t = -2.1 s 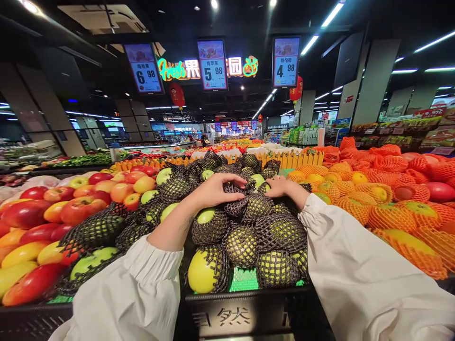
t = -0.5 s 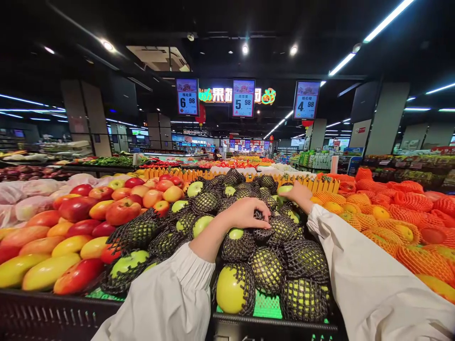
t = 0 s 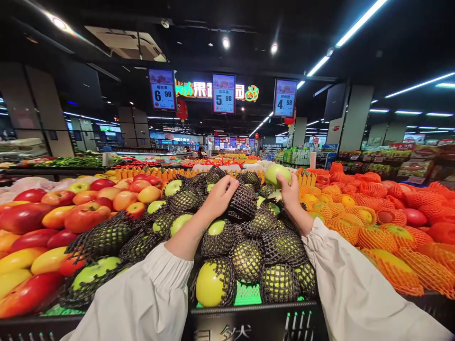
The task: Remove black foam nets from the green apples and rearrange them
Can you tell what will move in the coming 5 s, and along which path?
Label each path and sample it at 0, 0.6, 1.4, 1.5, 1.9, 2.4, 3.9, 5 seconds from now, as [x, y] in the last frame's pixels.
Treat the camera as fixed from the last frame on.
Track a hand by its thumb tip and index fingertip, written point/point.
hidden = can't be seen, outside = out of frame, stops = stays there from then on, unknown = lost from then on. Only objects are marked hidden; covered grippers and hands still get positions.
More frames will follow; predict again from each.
green apple: [277, 175] [253, 202] [249, 202] [248, 201] [241, 208] [242, 211] hidden [240, 212]
black foam net: [241, 202] [229, 187] [226, 172] [235, 178] [241, 179] [248, 186] [254, 219] [247, 205]
left hand: [239, 181]/[235, 189] [211, 165]/[212, 177] [224, 172]/[214, 175] [232, 183]/[226, 179] [236, 187]/[235, 176] [240, 185]/[236, 185] [248, 197]/[254, 186] [233, 198]/[237, 196]
right hand: [277, 172]/[281, 173] [253, 217]/[252, 187] [249, 217]/[249, 188] [248, 217]/[248, 188] [246, 217]/[245, 196] [263, 185]/[267, 185] [265, 198]/[248, 200] [245, 205]/[244, 192]

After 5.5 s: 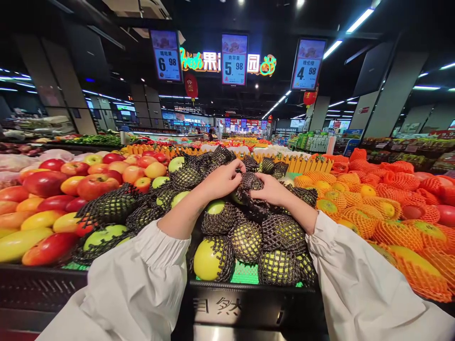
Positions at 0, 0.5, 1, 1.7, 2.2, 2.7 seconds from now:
green apple: [247, 189] [265, 172] [266, 169] [262, 177] [261, 173] [261, 173]
black foam net: [249, 187] [266, 178] [267, 173] [262, 179] [259, 174] [260, 178]
left hand: [240, 178]/[245, 175] [257, 182]/[249, 165] [256, 176]/[246, 174] [254, 168]/[246, 165] [247, 159]/[237, 161] [250, 163]/[251, 173]
right hand: [244, 194]/[246, 184] [260, 180]/[271, 160] [261, 178]/[275, 156] [263, 165]/[260, 162] [277, 160]/[269, 155] [266, 172]/[270, 160]

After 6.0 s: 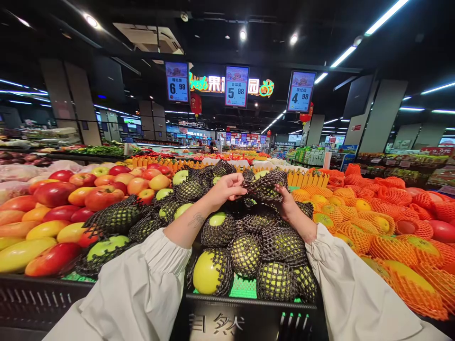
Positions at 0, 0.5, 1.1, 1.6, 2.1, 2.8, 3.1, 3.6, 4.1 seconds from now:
green apple: [266, 186] [260, 196] [268, 191] [260, 198] [258, 189] [292, 172] [296, 183] [278, 194] hidden
black foam net: [265, 188] [256, 196] [265, 191] [258, 199] [257, 190] [290, 172] [293, 185] [277, 195] hidden
black foam net: hidden hidden hidden hidden hidden [246, 182] [234, 180] [239, 185] [240, 182]
left hand: [250, 192]/[236, 187] [245, 175]/[236, 172] [253, 198]/[251, 178] [251, 217]/[259, 179] [249, 206]/[249, 175] [253, 192]/[254, 168] [237, 177]/[235, 167] [237, 185]/[234, 174] [228, 183]/[235, 175]
right hand: [273, 184]/[270, 186] [257, 200]/[260, 185] [271, 185]/[269, 186] [263, 192]/[255, 185] [272, 178]/[257, 174] [281, 172]/[297, 164] [283, 186]/[302, 173] [269, 205]/[278, 182] [266, 173]/[269, 168]

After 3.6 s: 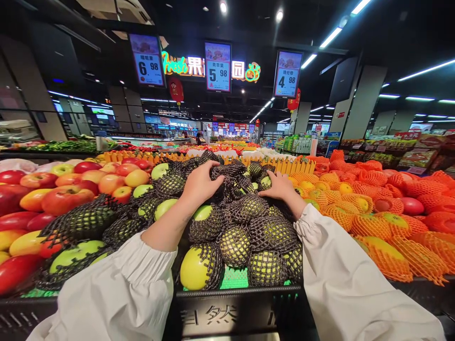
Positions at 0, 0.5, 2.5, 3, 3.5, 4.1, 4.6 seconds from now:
green apple: hidden hidden [266, 159] [245, 177] [228, 191] stops
black foam net: [225, 175] [227, 173] hidden [219, 157] [218, 156] [225, 165] [231, 171]
left hand: [223, 175]/[220, 165] [214, 175]/[221, 165] unknown
right hand: [258, 194]/[267, 171] [254, 162]/[258, 157] [258, 166]/[274, 148] [243, 192]/[244, 166] [229, 205]/[225, 181] [246, 170]/[246, 166] [245, 171]/[244, 170]

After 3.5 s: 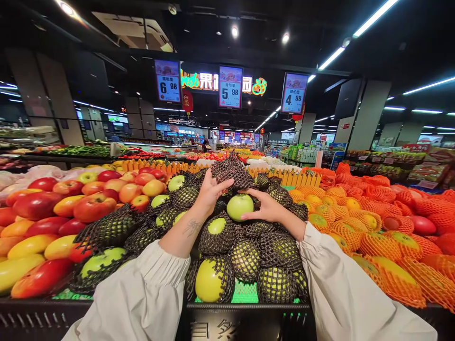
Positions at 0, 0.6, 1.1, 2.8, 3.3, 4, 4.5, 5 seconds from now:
black foam net: [232, 173] [238, 182] [244, 188] [250, 191] [245, 197] [241, 205] [244, 207] [245, 205]
left hand: [236, 180]/[225, 169] [240, 183]/[235, 177] [239, 186]/[243, 184] [228, 181]/[235, 180] [229, 192]/[231, 195] [223, 200]/[233, 201] [230, 197]/[237, 198] [236, 193]/[239, 193]
right hand: [240, 220]/[236, 195] [258, 187]/[257, 182] [257, 189]/[255, 186] [258, 191]/[259, 182] [250, 191]/[254, 198] [253, 204]/[234, 199] [245, 201]/[249, 200] [242, 221]/[243, 193]

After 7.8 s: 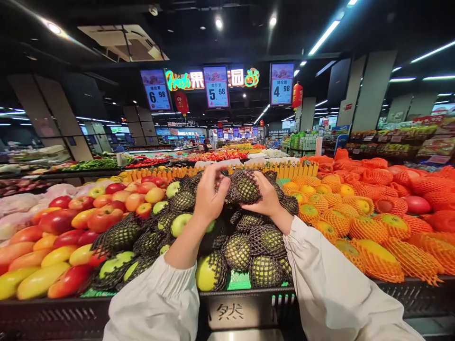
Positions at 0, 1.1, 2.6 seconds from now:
right hand: [240, 204]/[244, 177] [238, 200]/[244, 176] [242, 185]/[242, 178]

